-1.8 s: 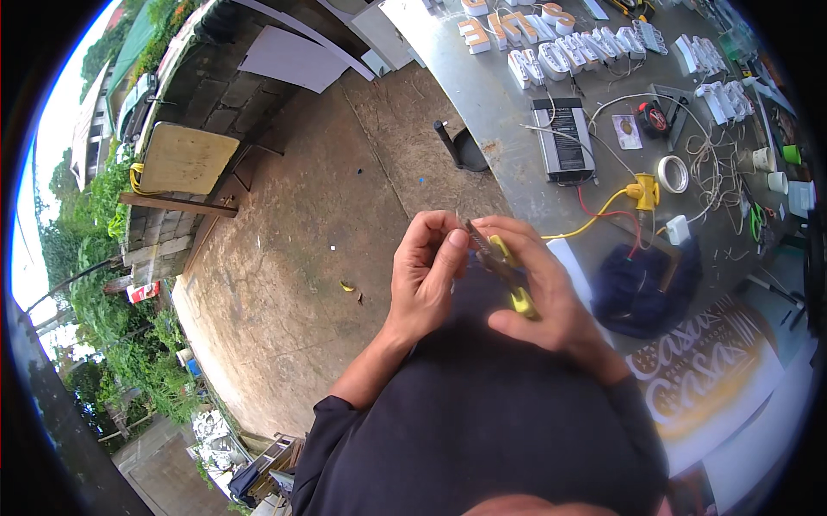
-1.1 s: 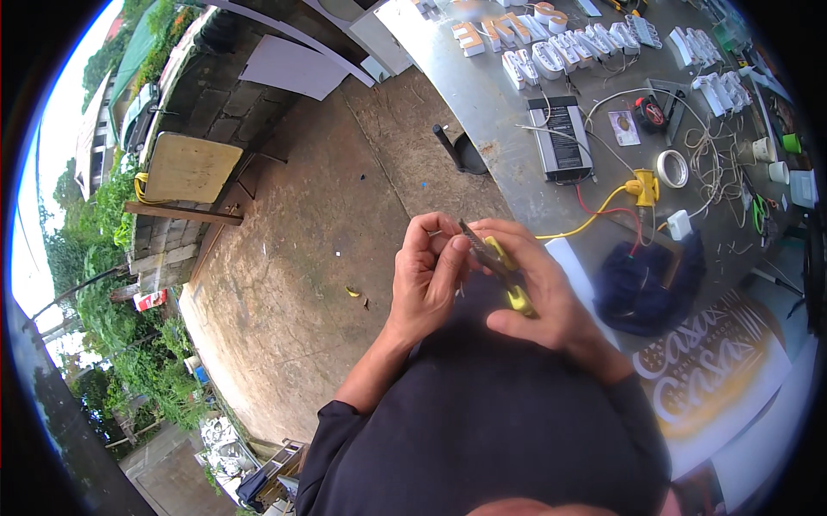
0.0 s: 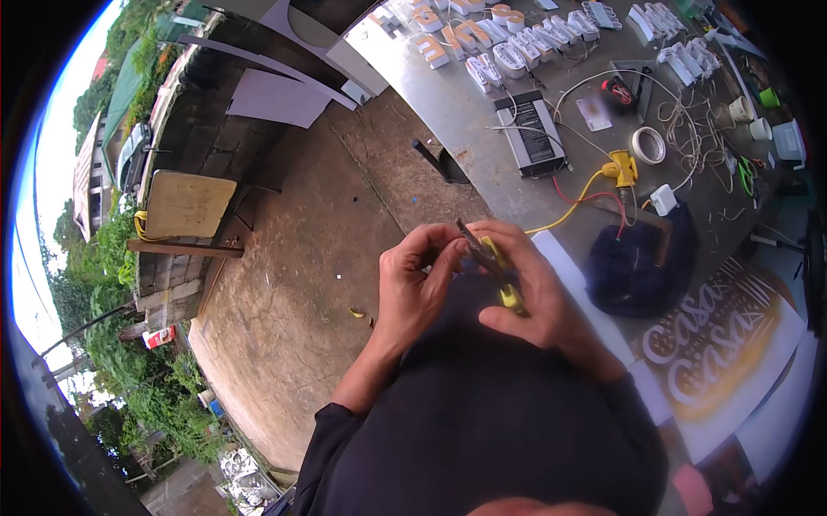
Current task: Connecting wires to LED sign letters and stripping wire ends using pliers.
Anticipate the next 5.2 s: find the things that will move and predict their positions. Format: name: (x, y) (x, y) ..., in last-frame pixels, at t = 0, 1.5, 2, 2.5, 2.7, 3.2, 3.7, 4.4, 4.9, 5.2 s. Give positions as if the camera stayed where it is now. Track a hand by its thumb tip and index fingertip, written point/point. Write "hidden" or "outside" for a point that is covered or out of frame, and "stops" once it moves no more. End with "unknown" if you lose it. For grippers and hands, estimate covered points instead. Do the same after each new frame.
yellow-handled pliers: (496, 268) (466, 292) (465, 289) (461, 286) (466, 281) stops
short white wire: (461, 248) (407, 277) (406, 274) (404, 270) (411, 260) (410, 259) (406, 261) (409, 264) (416, 266) (418, 266)
left hand: (460, 244)/(458, 238) (391, 283)/(395, 275) (391, 281)/(396, 274) (392, 278)/(396, 273) (395, 276)/(400, 266) (409, 271)/(400, 262) (406, 267)/(399, 262) (406, 271)/(402, 263) (405, 267)/(409, 257) (407, 269)/(411, 258)
right hand: (484, 315)/(475, 238) (470, 303)/(467, 248) (473, 307)/(465, 247) (469, 300)/(464, 257) (464, 322)/(453, 281) (460, 311)/(455, 274) (461, 298)/(457, 253) (465, 300)/(458, 263) (471, 304)/(465, 275) (470, 302)/(460, 279)

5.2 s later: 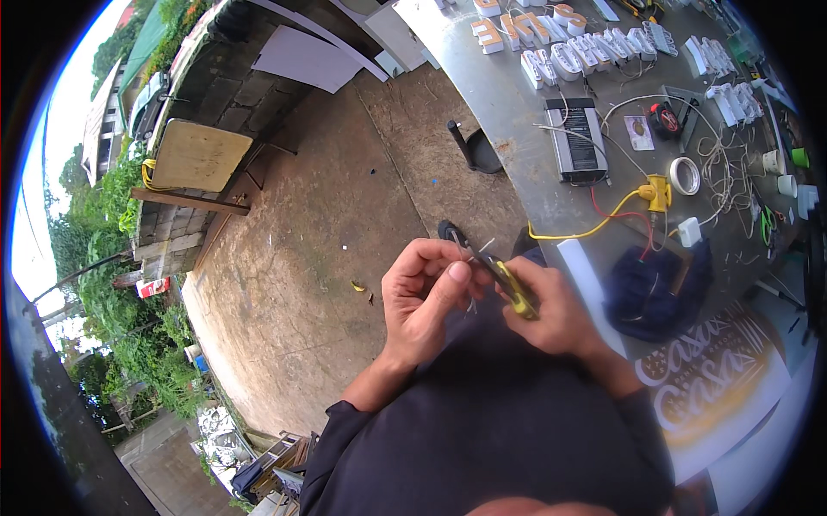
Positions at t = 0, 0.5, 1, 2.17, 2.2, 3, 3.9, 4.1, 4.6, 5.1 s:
yellow-handled pliers: (505, 280) (503, 281) (493, 315) (465, 310) (462, 309) (507, 294) (583, 282) (585, 286) (596, 278) (604, 243)
short white wire: (472, 264) (465, 260) (455, 308) (298, 277) (307, 275) (403, 251) (484, 251) (506, 255) (518, 253) (521, 255)
left hand: (460, 267)/(464, 254) (457, 265)/(462, 257) (458, 315)/(456, 316) (350, 322)/(322, 311) (375, 325)/(329, 309) (398, 265)/(419, 266) (479, 254)/(476, 241) (498, 259)/(497, 245) (511, 256)/(509, 247) (519, 264)/(521, 261)
right hand: (508, 306)/(502, 281) (504, 308)/(508, 275) (496, 330)/(502, 309) (475, 333)/(476, 306) (470, 332)/(471, 304) (506, 328)/(511, 288) (515, 290)/(551, 259) (510, 270)/(545, 259) (521, 267)/(558, 250) (538, 254)/(564, 234)

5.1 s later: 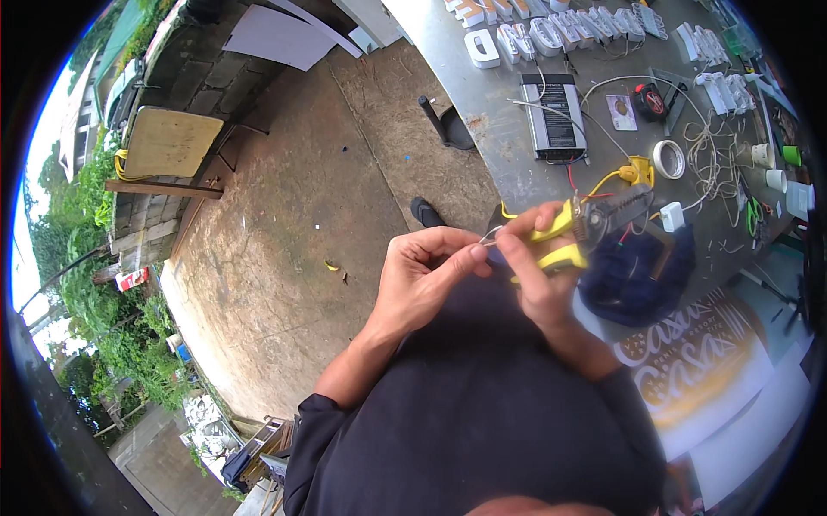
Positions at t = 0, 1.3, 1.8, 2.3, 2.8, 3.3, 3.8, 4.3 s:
yellow-handled pliers: (580, 228) (497, 269) (490, 273) (486, 280) (485, 276) (480, 270) (482, 263) (476, 261)
short white wire: (487, 239) (460, 246) (457, 258) (438, 254) (444, 252) (447, 240) (451, 233) (447, 233)
left hand: (484, 249)/(488, 245) (442, 250)/(444, 244) (439, 262)/(442, 253) (423, 259)/(427, 247) (433, 257)/(431, 252) (434, 244)/(437, 244) (438, 240)/(441, 241) (426, 235)/(429, 226)
right hand: (506, 238)/(535, 217) (493, 286)/(497, 247) (495, 288)/(494, 248) (493, 292)/(509, 249) (485, 296)/(496, 253) (477, 301)/(474, 263) (474, 297)/(475, 264) (469, 299)/(471, 271)

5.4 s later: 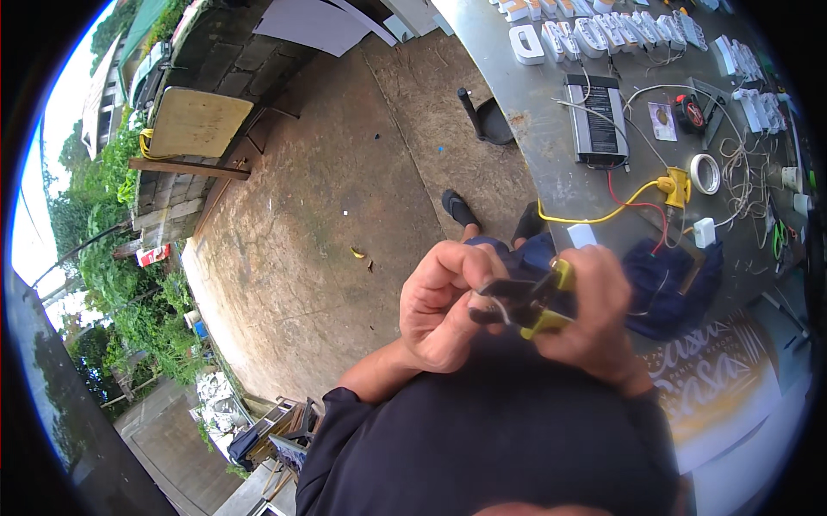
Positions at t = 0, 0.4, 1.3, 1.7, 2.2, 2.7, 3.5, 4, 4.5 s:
yellow-handled pliers: (530, 302) (527, 293) (525, 270) (533, 273) (515, 300) (482, 270) (426, 256) stops
short white wire: (488, 301) (492, 285) (501, 240) (513, 240) (489, 287) (442, 239) (375, 225) stops
left hand: (482, 303)/(478, 281) (479, 283)/(475, 272) (484, 239)/(485, 233) (496, 243)/(500, 237) (483, 290)/(474, 307) (436, 244)/(407, 260) (360, 228)/(343, 243) (357, 224)/(339, 246) (365, 220)/(342, 241)
right hand: (538, 306)/(560, 257) (535, 296)/(548, 258) (519, 306)/(523, 279) (526, 302)/(529, 267) (522, 313)/(542, 294) (481, 299)/(500, 281) (423, 280)/(439, 256) stops

